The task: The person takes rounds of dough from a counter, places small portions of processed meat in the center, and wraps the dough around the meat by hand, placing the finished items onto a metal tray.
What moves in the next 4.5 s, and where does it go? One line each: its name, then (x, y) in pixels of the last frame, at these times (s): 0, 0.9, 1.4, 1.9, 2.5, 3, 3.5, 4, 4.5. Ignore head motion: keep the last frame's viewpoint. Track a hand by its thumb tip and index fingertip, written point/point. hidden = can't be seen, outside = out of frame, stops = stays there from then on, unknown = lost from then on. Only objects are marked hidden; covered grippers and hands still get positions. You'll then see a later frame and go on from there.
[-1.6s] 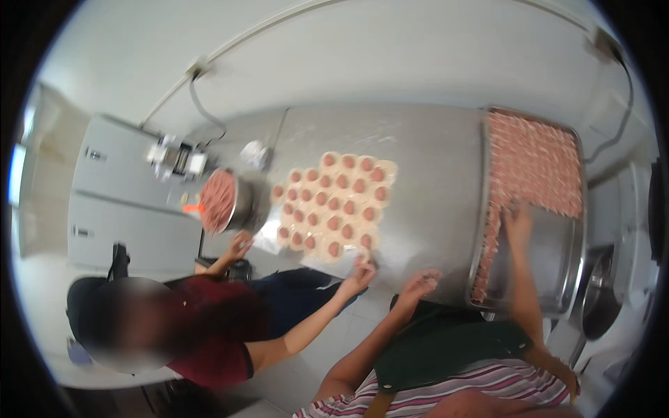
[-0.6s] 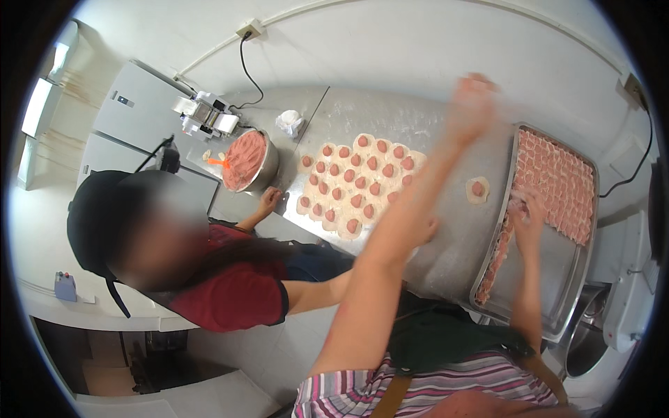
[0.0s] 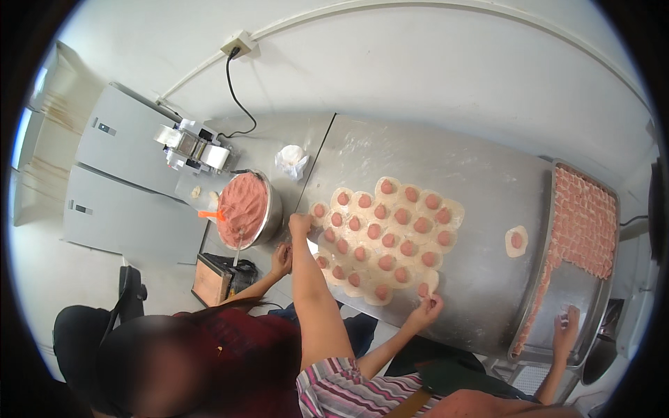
meat-filled dough wrapper: (319, 211) (569, 269) (561, 311) (545, 331) (527, 349) (523, 356) (550, 355) (550, 361) (551, 369)
small metal spatula: hidden (597, 281) (592, 323) (575, 362) (562, 378) (549, 394) (560, 398) (571, 403) (575, 405)
left hand: (312, 230)/(313, 225) (568, 267)/(575, 264) (573, 328)/(576, 316) (555, 346)/(563, 340) (530, 375)/(540, 359) (529, 378)/(537, 368) (553, 381)/(558, 373) (551, 400)/(558, 388) (550, 416)/(565, 394)
right hand: (561, 320)/(567, 308) (593, 277)/(588, 274) (587, 320)/(581, 323) (566, 365)/(570, 351) (547, 377)/(541, 366) (544, 394)/(552, 383) (564, 400)/(568, 392) (562, 404)/(565, 398) (559, 409)/(571, 399)

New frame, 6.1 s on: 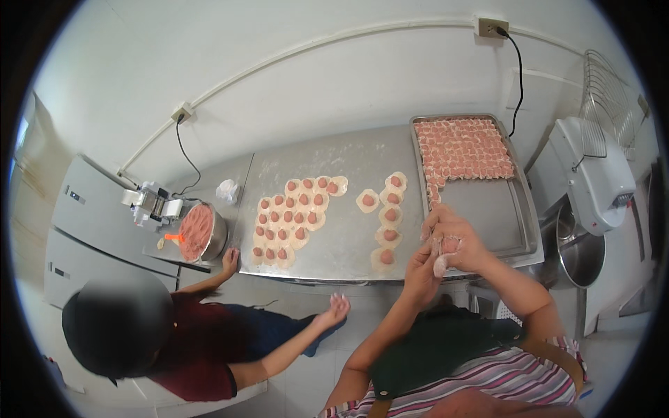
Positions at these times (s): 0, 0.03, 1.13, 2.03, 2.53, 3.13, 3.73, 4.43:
meat-filled dough wrapper: (448, 246) (447, 245) (449, 214) (457, 191) hidden hidden hidden hidden
meat-filled dough wrapper: (386, 256) (386, 256) (386, 256) (386, 256) (387, 255) (433, 259) (480, 243) (485, 258)
small metal spatula: hidden hidden hidden hidden (405, 256) (460, 251) (508, 250) (506, 265)
left hand: (436, 254)/(443, 237) (434, 256)/(441, 238) (410, 210)/(427, 207) (388, 274)/(385, 265) (379, 258)/(380, 251) (425, 258)/(436, 252) (464, 253)/(471, 241) (475, 256)/(480, 244)
right hand: (434, 270)/(432, 244) (431, 271)/(428, 243) (450, 222)/(447, 211) (446, 201)/(451, 194) (396, 261)/(401, 255) (443, 251)/(441, 247) (496, 243)/(493, 245) (493, 264)/(498, 251)

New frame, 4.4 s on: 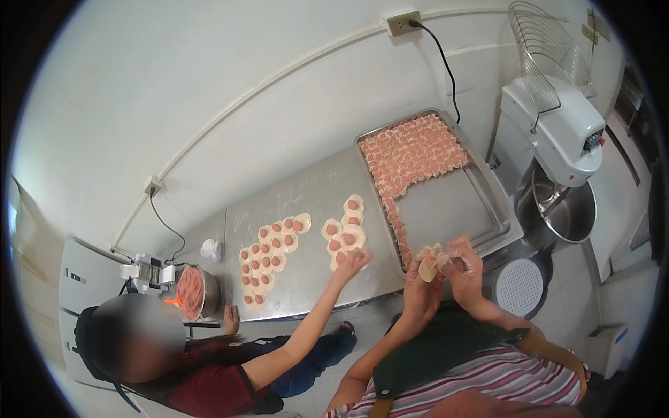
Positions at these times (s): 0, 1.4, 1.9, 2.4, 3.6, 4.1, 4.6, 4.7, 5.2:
meat-filled dough wrapper: (430, 262) (452, 242) (450, 256) (440, 261) (356, 270) (388, 247) (414, 190) (412, 188) hidden
small metal spatula: (458, 262) (483, 251) (484, 265) (469, 256) hidden hidden hidden hidden hidden
left hand: (425, 261)/(429, 247) (443, 256)/(441, 233) (447, 273)/(434, 250) (425, 272)/(433, 246) (366, 274)/(376, 255) (372, 231)/(397, 225) (372, 240)/(382, 235) (363, 251)/(372, 246) (380, 287)/(378, 284)
right hand: (443, 265)/(445, 251) (472, 252)/(471, 247) (459, 272)/(468, 257) (442, 274)/(448, 248) (354, 286)/(351, 263) (401, 254)/(398, 240) (413, 198)/(417, 186) (413, 199)/(418, 188) (410, 219)/(410, 210)

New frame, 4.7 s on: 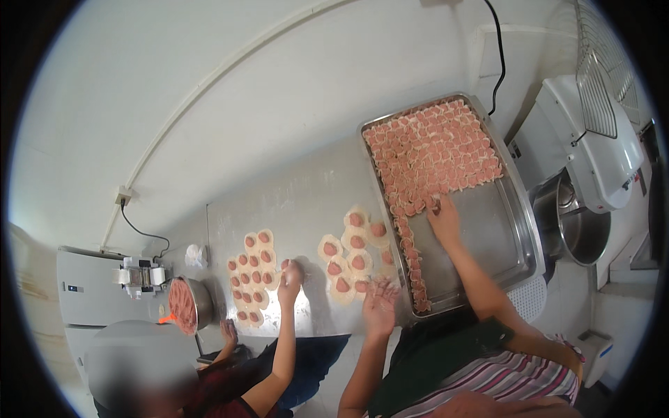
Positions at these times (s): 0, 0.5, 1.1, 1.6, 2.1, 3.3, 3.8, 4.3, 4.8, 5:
meat-filled dough wrapper: (381, 286) (381, 286) (386, 329) (397, 351) (413, 351) (406, 354) (415, 366) (431, 377) (436, 383) (424, 394)
small metal spatula: hidden hidden hidden (422, 338) (442, 346) hidden (440, 356) (465, 373) (468, 383) (470, 387)
left hand: (370, 288)/(380, 280) (387, 320)/(384, 315) (384, 324)/(394, 318) (397, 356)/(398, 338) (401, 353)/(410, 339) (410, 354)/(408, 341) (407, 364)/(417, 354) (416, 375)/(432, 363) (410, 389)/(420, 369) (405, 394)/(416, 378)
right hand: (430, 212)/(438, 198) (428, 246)/(429, 237) (388, 335)/(386, 325) (409, 345)/(407, 338) (431, 349)/(429, 346) (421, 349)/(418, 349) (436, 365)/(430, 355) (443, 379)/(443, 371) (455, 380)/(450, 375) (445, 390)/(441, 382)

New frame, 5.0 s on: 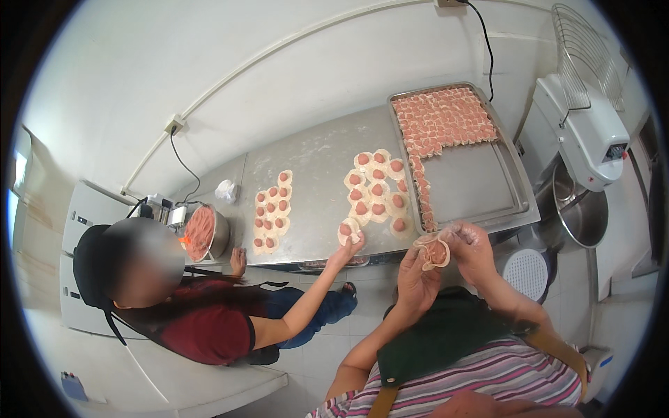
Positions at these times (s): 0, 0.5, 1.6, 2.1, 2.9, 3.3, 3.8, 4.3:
meat-filled dough wrapper: (436, 252) (460, 242) (457, 239) (442, 245) (446, 221) (421, 213) (469, 169) (451, 158)
left hand: (418, 252)/(427, 237) (439, 236)/(446, 221) (448, 250)/(436, 233) (441, 261)/(439, 225) (423, 235)/(435, 216) (409, 220)/(421, 210) (416, 193)/(427, 191) (401, 212)/(403, 209)
right hand: (455, 237)/(451, 236) (473, 240)/(473, 233) (469, 243)/(472, 230) (461, 259)/(467, 240) (414, 241)/(425, 222) (394, 225)/(402, 201) (462, 176)/(465, 166) (447, 162)/(452, 155)

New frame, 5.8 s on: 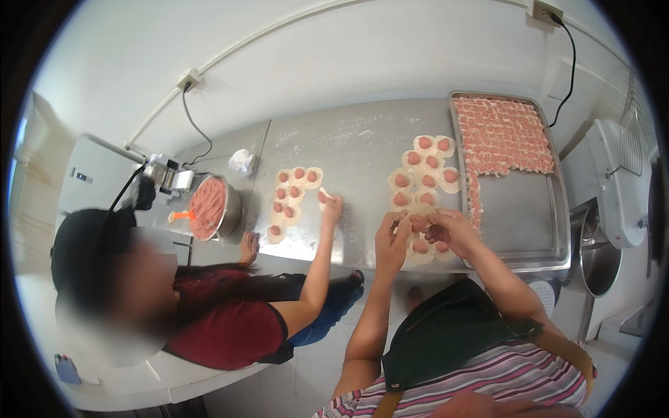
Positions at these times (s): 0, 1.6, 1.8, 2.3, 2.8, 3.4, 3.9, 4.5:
meat-filled dough wrapper: (419, 222) (525, 246) (535, 250) (542, 240) (485, 263) (498, 245) (496, 260) (520, 262)
small metal spatula: hidden (549, 249) (558, 254) (567, 240) (556, 244) (539, 249) (546, 253) (554, 258)
left hand: (405, 221)/(409, 219) (511, 249)/(522, 240) (527, 245)/(536, 238) (526, 242)/(535, 230) (472, 261)/(477, 237) (470, 249)/(469, 227) (484, 259)/(480, 234) (508, 273)/(502, 243)
right hand: (432, 214)/(427, 222) (535, 251)/(534, 239) (542, 256)/(544, 245) (556, 238)/(550, 231) (524, 254)/(515, 251) (520, 254)/(517, 244) (533, 270)/(524, 249) (537, 266)/(539, 248)

